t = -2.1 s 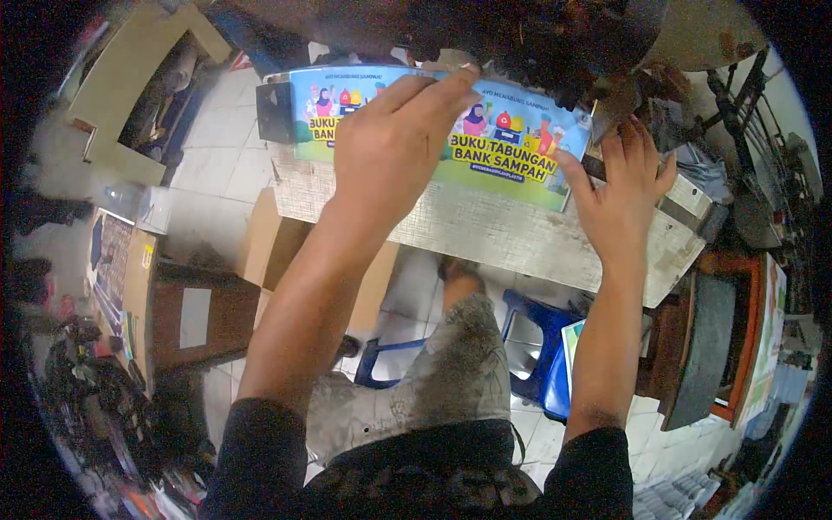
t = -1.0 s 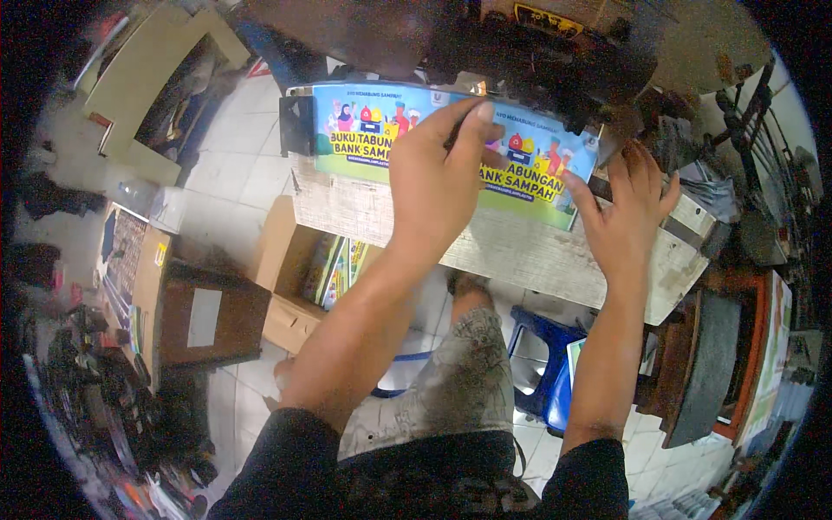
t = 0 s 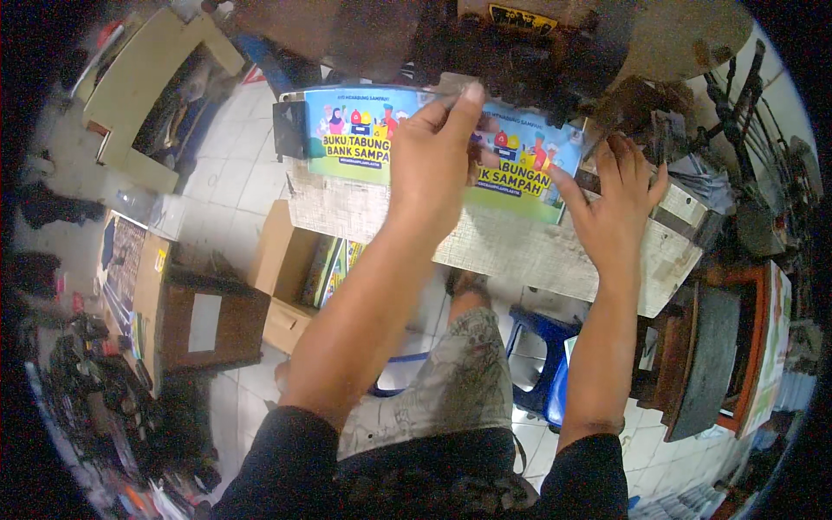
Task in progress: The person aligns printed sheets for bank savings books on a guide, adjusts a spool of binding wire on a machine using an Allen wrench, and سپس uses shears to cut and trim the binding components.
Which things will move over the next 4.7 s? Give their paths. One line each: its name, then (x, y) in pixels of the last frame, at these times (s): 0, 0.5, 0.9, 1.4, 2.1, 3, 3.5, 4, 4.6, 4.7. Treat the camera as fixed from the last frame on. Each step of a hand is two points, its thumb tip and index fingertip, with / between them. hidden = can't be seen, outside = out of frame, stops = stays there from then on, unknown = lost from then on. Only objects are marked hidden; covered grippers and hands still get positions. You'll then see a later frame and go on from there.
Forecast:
colorful printed savings booklet sheet: (439, 151) (430, 151) (425, 147) (426, 148) (428, 145) (380, 387) (336, 438) (363, 451) (426, 451) (448, 452)
left hand: (470, 97)/(474, 105) (337, 132)/(314, 99) (334, 128)/(313, 95) (376, 141)/(356, 103) (433, 215)/(436, 183) (404, 419)/(408, 402) (345, 430)/(343, 403) (318, 437)/(311, 405) (432, 427)/(435, 419) (454, 429)/(461, 420)
right hand: (557, 174)/(598, 137) (557, 175)/(595, 141) (552, 169)/(594, 137) (555, 170)/(590, 137) (559, 168)/(591, 135) (473, 418)/(467, 377) (326, 454)/(311, 442) (353, 448)/(331, 416) (467, 446)/(462, 426) (494, 445)/(484, 429)

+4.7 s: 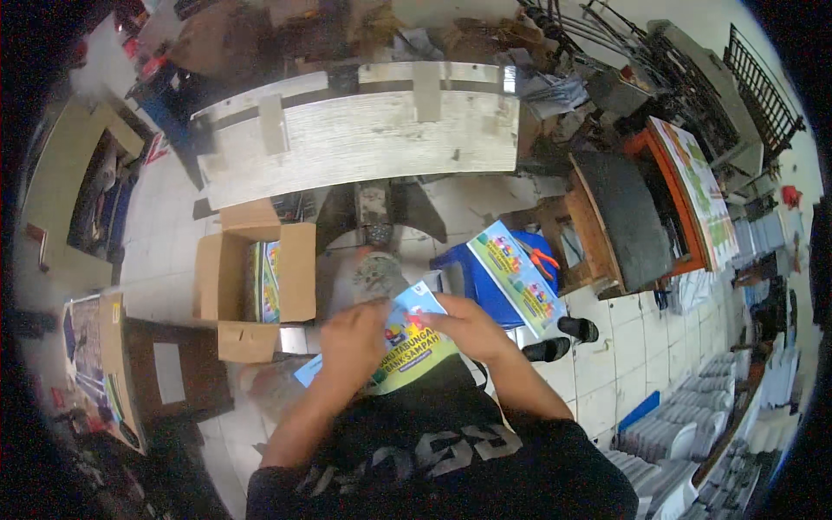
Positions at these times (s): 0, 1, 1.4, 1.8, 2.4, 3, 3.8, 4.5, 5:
colorful printed savings booklet sheet: (383, 346) (388, 348) (393, 346) (392, 349) (389, 353) (580, 292) (507, 291) (446, 301) (423, 267)
left hand: (378, 319)/(378, 306) (403, 309)/(400, 287) (414, 315)/(419, 294) (396, 318)/(403, 307) (362, 313)/(361, 302) (164, 336)/(164, 334) (216, 141)/(218, 142) (216, 151)/(229, 152) (230, 174)/(240, 174)
right hand: (419, 318)/(407, 313) (434, 314)/(427, 302) (449, 297)/(452, 293) (441, 297)/(446, 297) (461, 301)/(467, 296) (615, 257)/(621, 244) (460, 243)/(486, 244) (412, 209)/(448, 219) (383, 193)/(419, 202)

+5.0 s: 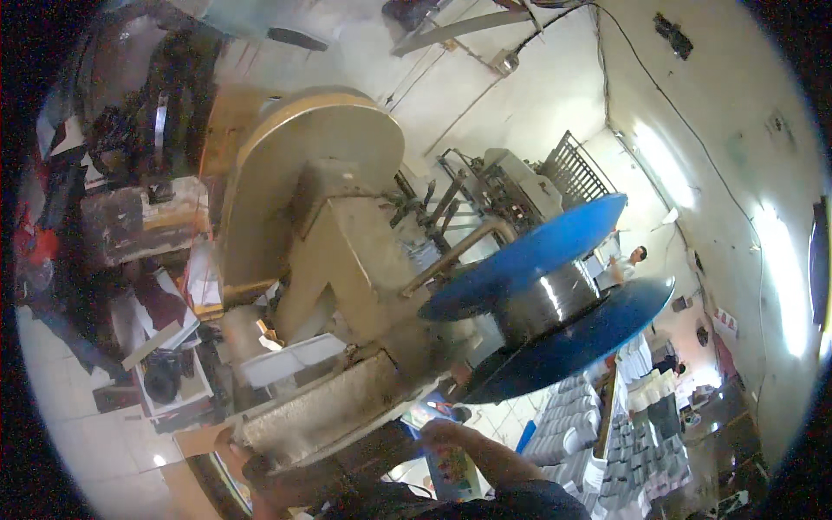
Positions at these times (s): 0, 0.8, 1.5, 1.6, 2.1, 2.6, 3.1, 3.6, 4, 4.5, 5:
colorful printed savings booklet sheet: (452, 471) (485, 474) (487, 456) (488, 457) (485, 457) (489, 473) outside (414, 468) (419, 422) hidden hidden
blue spool of binding wire: (546, 302) (541, 298) (551, 297) (551, 298) (547, 293) (518, 299) stops
left hand: (234, 442)/(231, 431) (486, 435)/(467, 364) (500, 398)/(482, 356) (499, 397)/(482, 356) (498, 390)/(484, 358) (454, 415)/(458, 386) outside/(367, 516) (353, 481)/(345, 474) (296, 511)/(285, 502) outside unknown
right hand: (406, 444)/(417, 437) (458, 432)/(451, 411) (467, 431)/(462, 416) (467, 432)/(463, 418) (467, 430)/(461, 414) (476, 421)/(474, 412) (442, 468)/(436, 473) (445, 451)/(442, 446) (457, 432)/(472, 428) (377, 436)/(377, 424) (339, 456)/(338, 447)

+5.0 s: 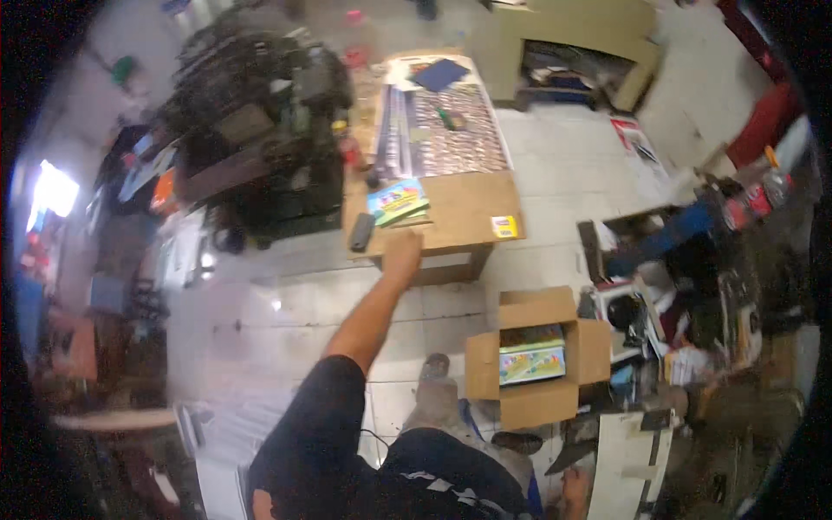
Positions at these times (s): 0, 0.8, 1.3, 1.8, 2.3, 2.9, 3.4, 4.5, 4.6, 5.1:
metal Allen wrench: (412, 224) (548, 389) (643, 515) hidden hidden hidden hidden hidden hidden hidden
left hand: (413, 247)/(409, 245) (441, 215)/(440, 210) outside unknown
right hand: (566, 470)/(570, 470) (518, 485)/(530, 483) outside unknown

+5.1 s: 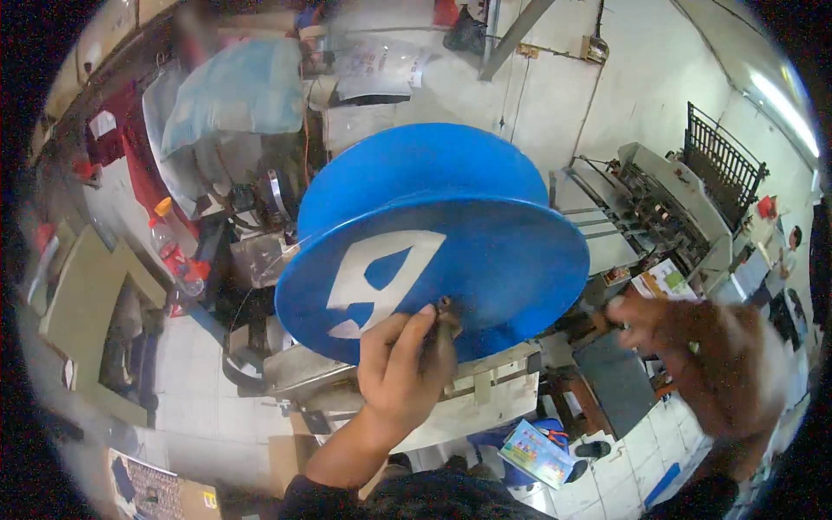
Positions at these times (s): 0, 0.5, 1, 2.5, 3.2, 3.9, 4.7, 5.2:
metal Allen wrench: (542, 395) (525, 433) (504, 426) (480, 264) (451, 274) (425, 261) (725, 155) (599, 316)
blue spool of binding wire: (432, 247) (432, 247) (432, 247) (432, 247) (432, 247) (432, 247) (432, 247) (401, 258)
left hand: (436, 330)/(432, 310) (403, 346)/(414, 327) (386, 359)/(387, 339) (436, 327)/(427, 308) (444, 326)/(435, 309) (437, 326)/(431, 308) (321, 378)/(253, 360) (272, 334)/(261, 309)
right hand: (649, 375)/(644, 355) (525, 438)/(506, 434) (507, 433)/(490, 439) (490, 266)/(488, 241) (517, 277)/(431, 223) (429, 252)/(436, 180) (744, 116)/(728, 106) (639, 295)/(622, 292)

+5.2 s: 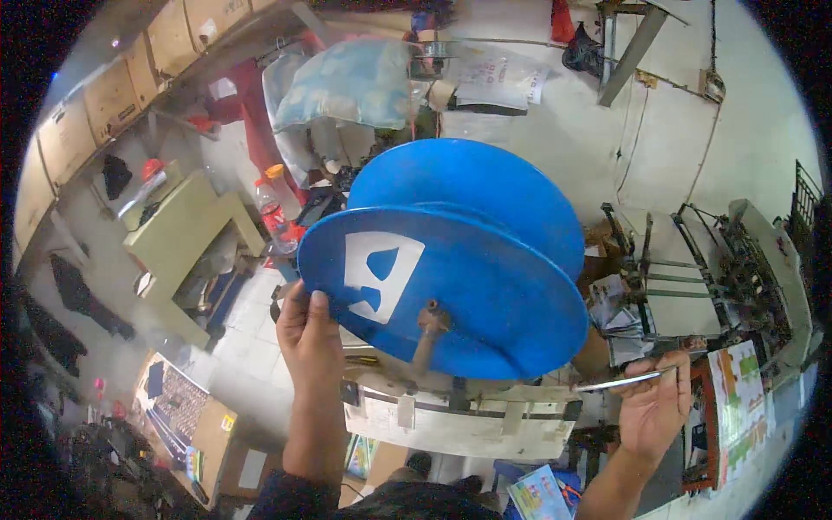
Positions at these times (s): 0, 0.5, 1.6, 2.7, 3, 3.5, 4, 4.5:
metal Allen wrench: (627, 381) (643, 396) (431, 280) (433, 266) (448, 246) (570, 240) (672, 237) (732, 236)
left hand: (317, 295)/(316, 273) (400, 355)/(381, 328) (454, 335)/(441, 309) (458, 337)/(447, 314) (459, 339)/(447, 314) (453, 334)/(438, 309) stops
right hand: (675, 371)/(664, 362) (672, 384)/(675, 360) (479, 264)/(469, 251) (520, 255)/(475, 224) (553, 237)/(510, 208) unknown

